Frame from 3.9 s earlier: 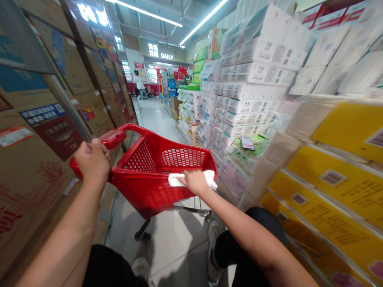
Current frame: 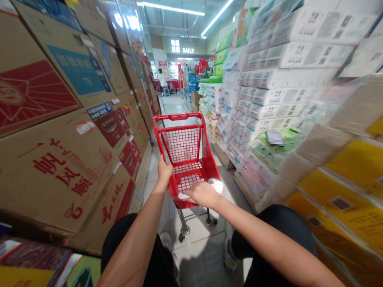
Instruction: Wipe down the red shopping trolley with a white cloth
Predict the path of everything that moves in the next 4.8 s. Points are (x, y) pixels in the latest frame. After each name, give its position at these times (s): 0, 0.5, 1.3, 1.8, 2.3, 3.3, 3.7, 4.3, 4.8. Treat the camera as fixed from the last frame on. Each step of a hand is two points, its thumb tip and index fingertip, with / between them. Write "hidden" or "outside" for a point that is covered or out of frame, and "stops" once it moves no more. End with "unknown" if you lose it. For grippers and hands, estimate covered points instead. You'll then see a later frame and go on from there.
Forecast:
white cloth: (200, 191) (193, 195) (207, 193) (199, 193) (200, 191) (208, 198) (196, 196) (205, 184) (202, 190)
left hand: (172, 165)/(169, 153) (172, 164)/(170, 153) (199, 194)/(199, 194) (182, 183)/(185, 179) (189, 202)/(191, 201) (185, 222)/(190, 218) (174, 180)/(170, 174) (176, 175)/(176, 162) (178, 175)/(178, 161)
right hand: (186, 200)/(189, 196) (197, 192)/(202, 185) (217, 183)/(214, 183) (213, 195)/(216, 195) (215, 200)/(213, 178) (232, 203)/(226, 191) (212, 192)/(208, 177) (192, 196)/(201, 189) (191, 194)/(202, 191)

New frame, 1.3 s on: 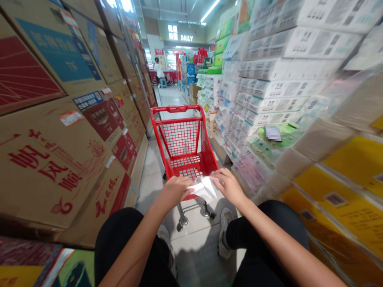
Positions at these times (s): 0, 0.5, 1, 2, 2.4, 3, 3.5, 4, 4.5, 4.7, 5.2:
white cloth: (202, 188) (194, 188) (195, 186) (203, 193) (191, 191) (201, 179) (197, 185) (195, 189) (195, 190) (189, 193) (191, 191)
left hand: (194, 189)/(194, 189) (176, 178)/(180, 174) (184, 197)/(186, 196) (179, 217)/(185, 213) (168, 175)/(164, 168) (171, 169)/(171, 156) (173, 169)/(173, 155) (173, 173)/(169, 159) (169, 174)/(169, 162) (167, 175)/(169, 162) unknown
right hand: (213, 179)/(210, 178) (208, 191)/(211, 191) (210, 195)/(209, 173) (227, 198)/(222, 186) (207, 187)/(204, 172) (187, 190)/(196, 184) (186, 189)/(197, 186) (184, 194)/(193, 191) (173, 199)/(181, 195) (180, 197)/(191, 193) (181, 197)/(188, 192)

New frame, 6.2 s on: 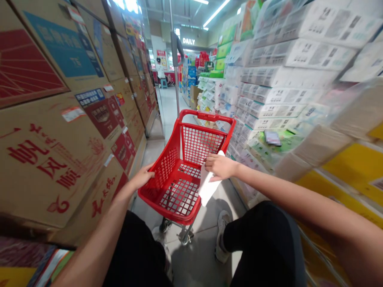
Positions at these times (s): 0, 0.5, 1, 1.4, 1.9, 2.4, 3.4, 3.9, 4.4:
red shopping trolley: (183, 174) (194, 166) (197, 163) (198, 160) (197, 160) stops
white cloth: (210, 180) (205, 184) (223, 166) (189, 179) (227, 161) (189, 177) (183, 178) (212, 167) (185, 177)
left hand: (154, 176)/(161, 162) (181, 188)/(181, 190) (174, 176)/(169, 186) (170, 172)/(164, 183) (170, 171)/(163, 182) (166, 171)/(163, 179) (155, 169)/(158, 177) (154, 171)/(154, 180) unknown
right hand: (208, 183)/(209, 173) (201, 185)/(208, 177) (214, 168)/(223, 163) (176, 181)/(185, 175) (218, 163)/(225, 160) (175, 182)/(178, 178) (168, 184)/(174, 178) (203, 169)/(209, 165) (173, 178)/(182, 175)

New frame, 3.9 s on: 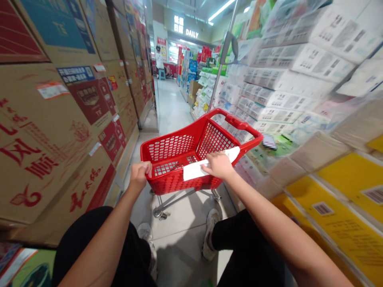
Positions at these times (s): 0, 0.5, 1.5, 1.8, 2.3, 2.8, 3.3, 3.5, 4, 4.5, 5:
red shopping trolley: (190, 158) (192, 157) (195, 155) (190, 156) (190, 155) (187, 155) (190, 154) (188, 154) (188, 155) (182, 153) (180, 157)
white cloth: (209, 165) (180, 174) (184, 173) (196, 168) (198, 168) (204, 164) (187, 170) (182, 171) (215, 162) (185, 165) (218, 154)
right hand: (200, 166)/(207, 163) (168, 174)/(177, 171) (164, 174)/(173, 172) (187, 168)/(200, 164) (183, 172)/(198, 166) (195, 167)/(207, 162) (174, 173)/(187, 169) (173, 172)/(184, 169) (205, 161)/(216, 160) (177, 165)/(186, 163) (216, 157)/(223, 151)

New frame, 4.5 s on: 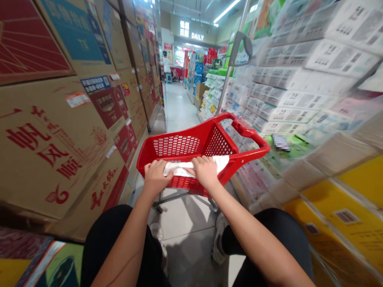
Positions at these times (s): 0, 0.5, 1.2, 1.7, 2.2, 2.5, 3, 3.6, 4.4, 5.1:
red shopping trolley: (191, 155) (189, 159) (183, 157) (177, 157) (184, 148) (188, 149) (195, 150) (199, 148) (198, 154) (200, 157)
white cloth: (194, 167) (227, 156) (214, 160) (208, 172) (181, 184) (195, 181) (218, 146) (245, 126) (232, 127) (213, 134)
left hand: (172, 170)/(169, 169) (165, 167)/(164, 168) (184, 165)/(185, 160) (163, 157)/(168, 161) (160, 155)/(164, 156) (172, 172)/(176, 165) (205, 178)/(202, 163) (205, 156)/(198, 157) (190, 153)/(183, 140) (190, 145)/(190, 122)
right hand: (187, 167)/(195, 165) (226, 160)/(233, 154) (207, 165)/(218, 162) (216, 179)/(212, 163) (191, 198)/(197, 183) (207, 185)/(204, 167) (239, 137)/(231, 150) (277, 108)/(257, 115) (239, 104)/(236, 118) (208, 118)/(213, 127)

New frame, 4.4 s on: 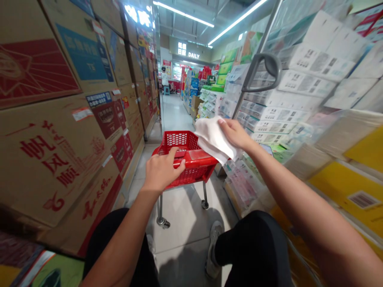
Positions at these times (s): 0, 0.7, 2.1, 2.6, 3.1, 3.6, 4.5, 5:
red shopping trolley: (188, 162) (190, 164) (194, 162) (191, 163) (191, 163) (192, 161) (192, 153) (194, 151)
white cloth: (215, 139) (200, 144) (195, 169) (206, 162) (206, 161) (208, 160) (204, 147) (211, 146)
left hand: (181, 161)/(176, 149) (181, 154)/(181, 134) (177, 148)/(174, 150) (180, 149)/(171, 156) (174, 150)/(170, 157) (176, 149)/(171, 157) (183, 142)/(176, 147) (186, 146)/(181, 146)
right hand: (219, 121)/(219, 131) (195, 132)/(200, 138) (183, 166)/(184, 150) (204, 157)/(206, 150) (203, 157)/(208, 153) (188, 158)/(195, 152) (201, 142)/(205, 143) (205, 137)/(208, 141)

